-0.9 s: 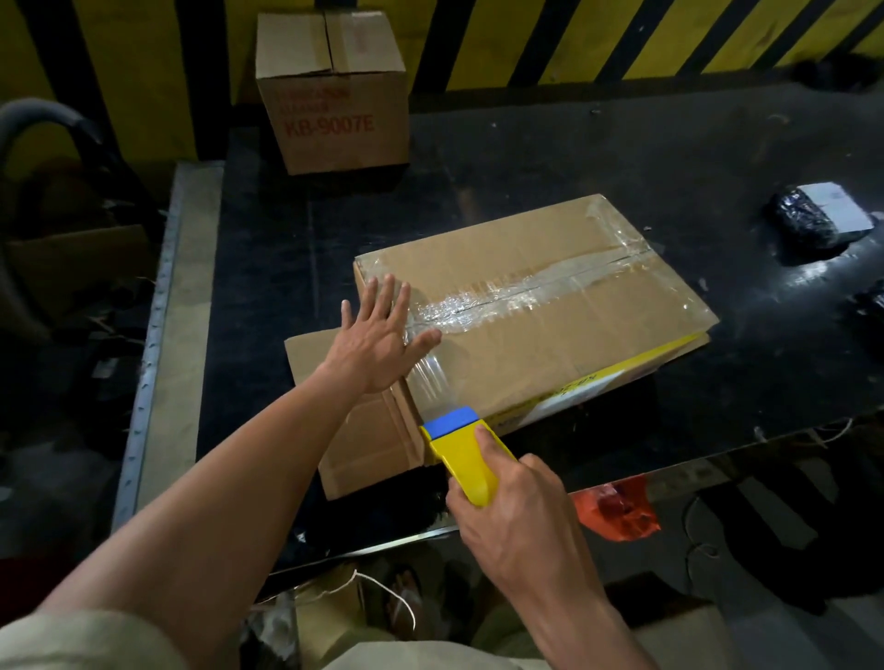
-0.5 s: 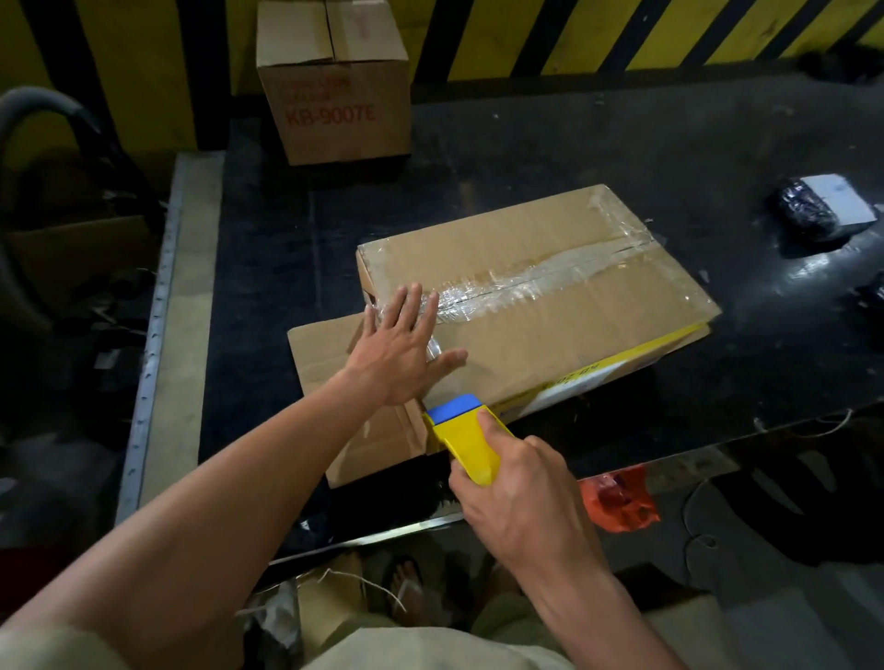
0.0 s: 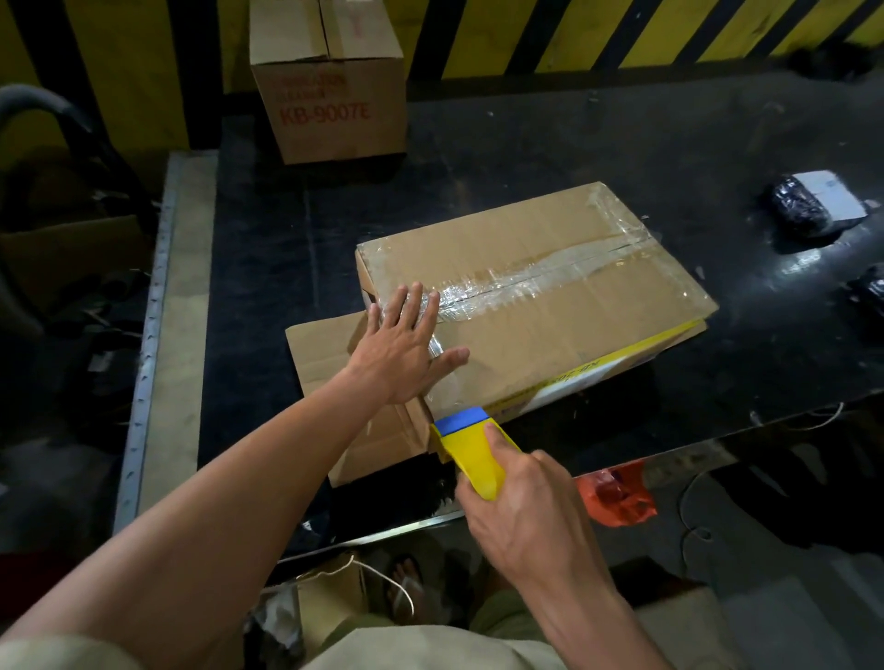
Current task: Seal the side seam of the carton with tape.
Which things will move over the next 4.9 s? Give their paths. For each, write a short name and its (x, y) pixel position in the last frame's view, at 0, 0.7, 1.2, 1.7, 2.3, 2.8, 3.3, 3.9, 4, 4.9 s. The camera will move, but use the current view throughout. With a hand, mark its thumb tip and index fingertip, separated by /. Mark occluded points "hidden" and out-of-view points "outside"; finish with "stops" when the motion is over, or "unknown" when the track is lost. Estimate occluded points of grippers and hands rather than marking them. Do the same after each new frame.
large brown carton with yellow stripe: (522, 312) (516, 319) (514, 319) (509, 319) (514, 316) (514, 315) (513, 315) (512, 322) (513, 321) (532, 274)
yellow and blue tape dispenser: (474, 453) (470, 442) (448, 444) (463, 459) (463, 459) (465, 457) (475, 520) (601, 388) (649, 356) (786, 279)
left hand: (464, 347)/(432, 289) (465, 349)/(432, 291) (465, 349)/(433, 290) (462, 346)/(427, 291) (463, 348)/(429, 291) (463, 346)/(428, 290) (462, 344)/(429, 287) (459, 338)/(434, 291) (470, 322)/(445, 284) (681, 284)/(650, 237)
right hand: (452, 463)/(477, 416) (458, 444)/(480, 441) (446, 430)/(468, 430) (451, 460)/(475, 447) (457, 437)/(482, 439) (463, 463)/(484, 427) (464, 517)/(481, 512) (560, 372)/(595, 327) (589, 347)/(627, 305) (741, 299)/(753, 289)

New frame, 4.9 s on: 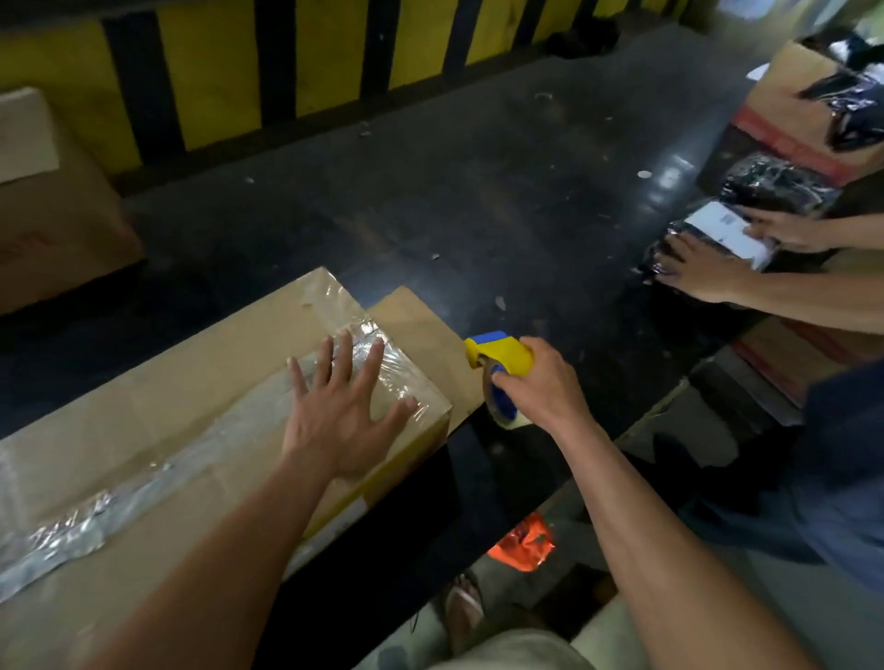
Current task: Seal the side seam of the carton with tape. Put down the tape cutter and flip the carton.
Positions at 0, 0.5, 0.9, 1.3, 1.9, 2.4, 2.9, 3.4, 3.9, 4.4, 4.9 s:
large brown carton with yellow stripe: (207, 463) (160, 492) (171, 483) (168, 485) (153, 497) (141, 487) outside outside (23, 406) (71, 438) (89, 445)
yellow and blue tape dispenser: (501, 370) (482, 402) (488, 389) (498, 383) (489, 409) stops
left hand: (414, 392)/(379, 334) (354, 427)/(327, 362) (356, 428)/(329, 361) (355, 430)/(329, 362) (110, 473)/(71, 447) outside outside outside outside outside outside
right hand: (495, 375)/(511, 351) (491, 392)/(490, 390) (464, 418)/(515, 369) (481, 416)/(528, 362) (318, 356)/(352, 336) (274, 361)/(306, 347) (212, 333)/(237, 275) (165, 223)/(197, 238) (232, 330)/(269, 249) (252, 379)/(274, 285) (292, 387)/(311, 300)

